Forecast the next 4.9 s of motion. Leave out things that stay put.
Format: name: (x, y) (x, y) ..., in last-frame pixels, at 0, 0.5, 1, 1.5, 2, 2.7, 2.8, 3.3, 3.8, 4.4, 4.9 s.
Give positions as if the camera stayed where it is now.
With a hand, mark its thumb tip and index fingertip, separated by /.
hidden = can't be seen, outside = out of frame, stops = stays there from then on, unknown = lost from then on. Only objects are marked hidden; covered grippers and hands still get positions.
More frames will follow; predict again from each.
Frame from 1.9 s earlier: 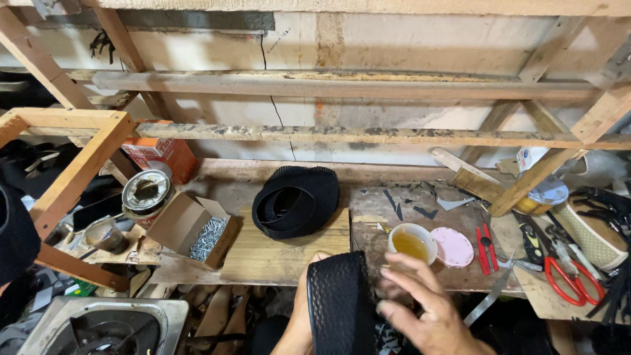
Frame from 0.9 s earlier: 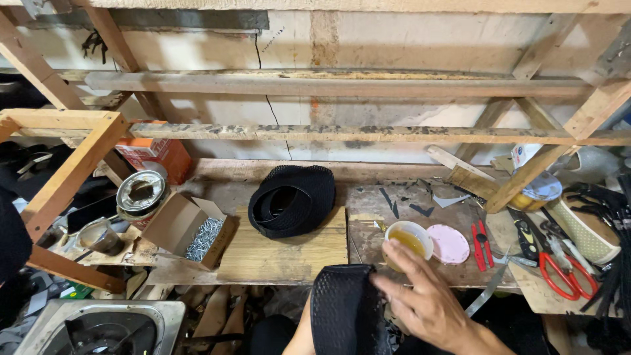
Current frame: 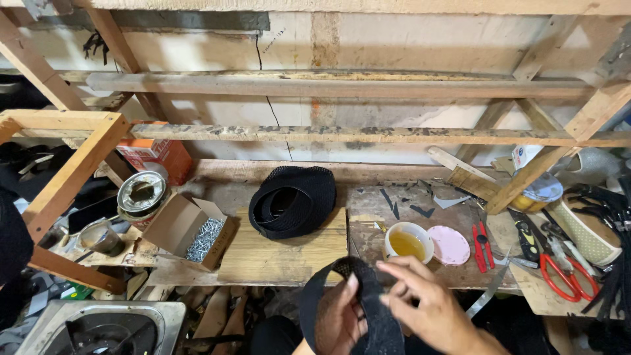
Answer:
black mesh shoe upper: (353, 306) (334, 311) (347, 312) (346, 311) (341, 309) (343, 305) (339, 304) (335, 301) (332, 298) (341, 298) (334, 297)
left hand: (348, 277)/(362, 282) (344, 283)/(348, 274) (352, 288)/(356, 284) (345, 290)/(349, 290) (357, 295)/(361, 300) (358, 296)/(370, 284) (355, 294)/(368, 285) (349, 285)/(363, 280) (351, 295)/(360, 293) (362, 297)/(374, 287) (354, 281)/(364, 275)
right hand: (387, 301)/(383, 268) (404, 270)/(410, 258) (394, 294)/(377, 276) (399, 300)/(383, 291) (398, 279)/(397, 257) (395, 300)/(374, 283) (399, 303)/(377, 290) (389, 313)/(380, 284) (403, 269)/(409, 250) (398, 304)/(380, 286) (395, 312)/(385, 290)

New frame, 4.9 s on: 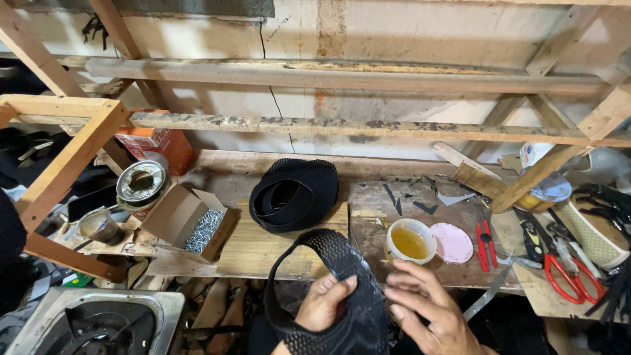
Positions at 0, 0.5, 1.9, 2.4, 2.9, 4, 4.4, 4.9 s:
black mesh shoe upper: (333, 296) (343, 296) (342, 287) (335, 298) (340, 299) (332, 296) (331, 305) (333, 306)
left hand: (354, 280)/(365, 274) (360, 286)/(360, 300) (360, 281)/(372, 283) (359, 294)/(368, 307) (371, 301)/(372, 316) (364, 303)/(373, 303) (368, 301)/(370, 282) (355, 292)/(360, 301)
right hand: (395, 313)/(386, 290) (402, 270)/(409, 246) (397, 309)/(391, 280) (414, 280)/(414, 269) (412, 297)/(389, 282) (411, 283)/(386, 268) (397, 298)/(388, 262) (406, 271)/(415, 242)

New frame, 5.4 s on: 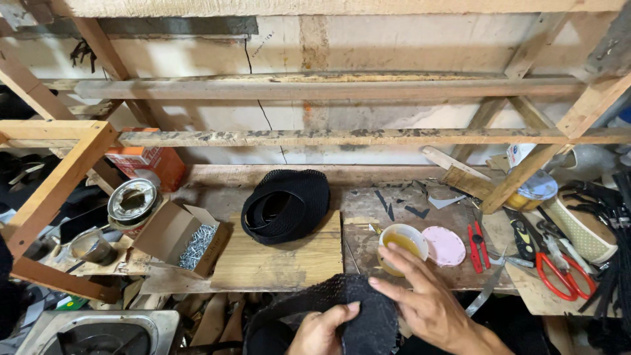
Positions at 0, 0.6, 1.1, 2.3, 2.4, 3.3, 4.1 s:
black mesh shoe upper: (328, 316) (345, 318) (335, 318) (337, 313) (340, 314) (346, 307) (350, 305)
left hand: (351, 313)/(358, 309) (351, 302)/(359, 296) (335, 305)/(348, 294) (333, 300)/(343, 285) (335, 302)/(345, 284) (345, 296)/(353, 287) (349, 301)/(357, 279)
right hand: (400, 296)/(376, 278) (378, 308)/(375, 260) (399, 272)/(408, 260) (388, 297)/(380, 273) (387, 298)/(369, 276) (386, 268)/(394, 244) (397, 288)/(378, 269)

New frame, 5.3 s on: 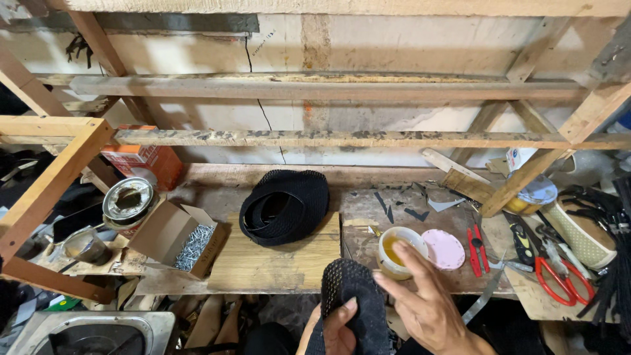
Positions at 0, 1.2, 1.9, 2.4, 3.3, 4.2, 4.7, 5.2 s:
black mesh shoe upper: (352, 306) (353, 299) (351, 306) (353, 303) (343, 303) (335, 301) (334, 301) (325, 304)
left hand: (350, 301)/(359, 281) (353, 300)/(358, 279) (355, 302)/(367, 299) (364, 301)/(379, 302) (352, 292)/(365, 295) (354, 296)/(341, 313) (354, 295)/(345, 311) (355, 303)/(364, 301)
right hand: (400, 291)/(379, 272) (403, 293)/(383, 276) (396, 279)/(404, 251) (401, 319)/(387, 298) (403, 317)/(387, 304) (392, 316)/(380, 294) (393, 315)/(379, 302) (385, 306)/(380, 273)

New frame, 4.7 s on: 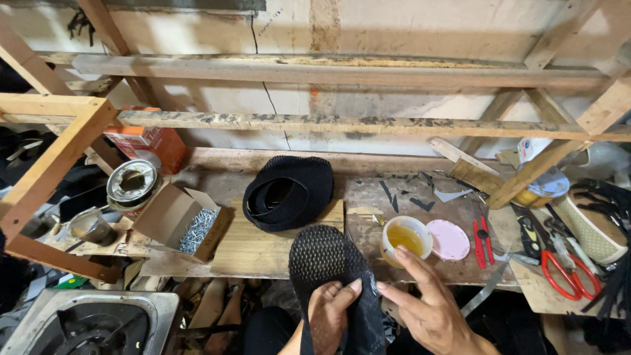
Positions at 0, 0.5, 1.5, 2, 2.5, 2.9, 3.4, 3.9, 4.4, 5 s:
black mesh shoe upper: (335, 288) (325, 291) (329, 288) (317, 293) (307, 314) (308, 309) (313, 309) (311, 316) (296, 306) (310, 295)
left hand: (355, 282)/(346, 298) (356, 291)/(365, 289) (360, 289)/(371, 279) (348, 279)/(358, 274) (351, 299)/(360, 289) (345, 291)/(348, 280) (351, 298)/(363, 287) (348, 284)/(365, 280) (348, 300)/(358, 295) (349, 293)/(358, 286)
right hand: (394, 304)/(381, 290) (386, 295)/(383, 262) (389, 303)/(374, 285) (386, 314)/(378, 290) (394, 279)/(398, 257) (401, 262)/(410, 258) (387, 313)/(371, 299) (383, 325)/(374, 302) (388, 291)/(389, 265) (385, 309)/(376, 287)

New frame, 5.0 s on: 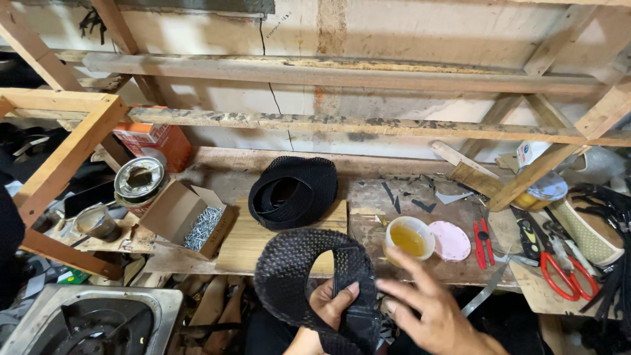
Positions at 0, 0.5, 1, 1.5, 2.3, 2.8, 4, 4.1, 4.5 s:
black mesh shoe upper: (317, 290) (335, 301) (337, 301) (346, 304) (350, 306) (344, 299) (349, 310) (362, 307) (365, 278)
left hand: (356, 288)/(364, 281) (358, 285)/(369, 271) (365, 287)/(374, 274) (371, 291)/(385, 280) (381, 291)/(387, 278) (387, 294)/(395, 281) (424, 329)/(419, 306) (425, 333)/(422, 312) (397, 306)/(403, 284)
right hand: (393, 302)/(384, 281) (398, 314)/(381, 298) (403, 305)/(389, 297) (405, 317)/(388, 305) (416, 313)/(404, 307) (419, 309)/(406, 303) (421, 349)/(454, 311) (434, 352)/(465, 316) outside

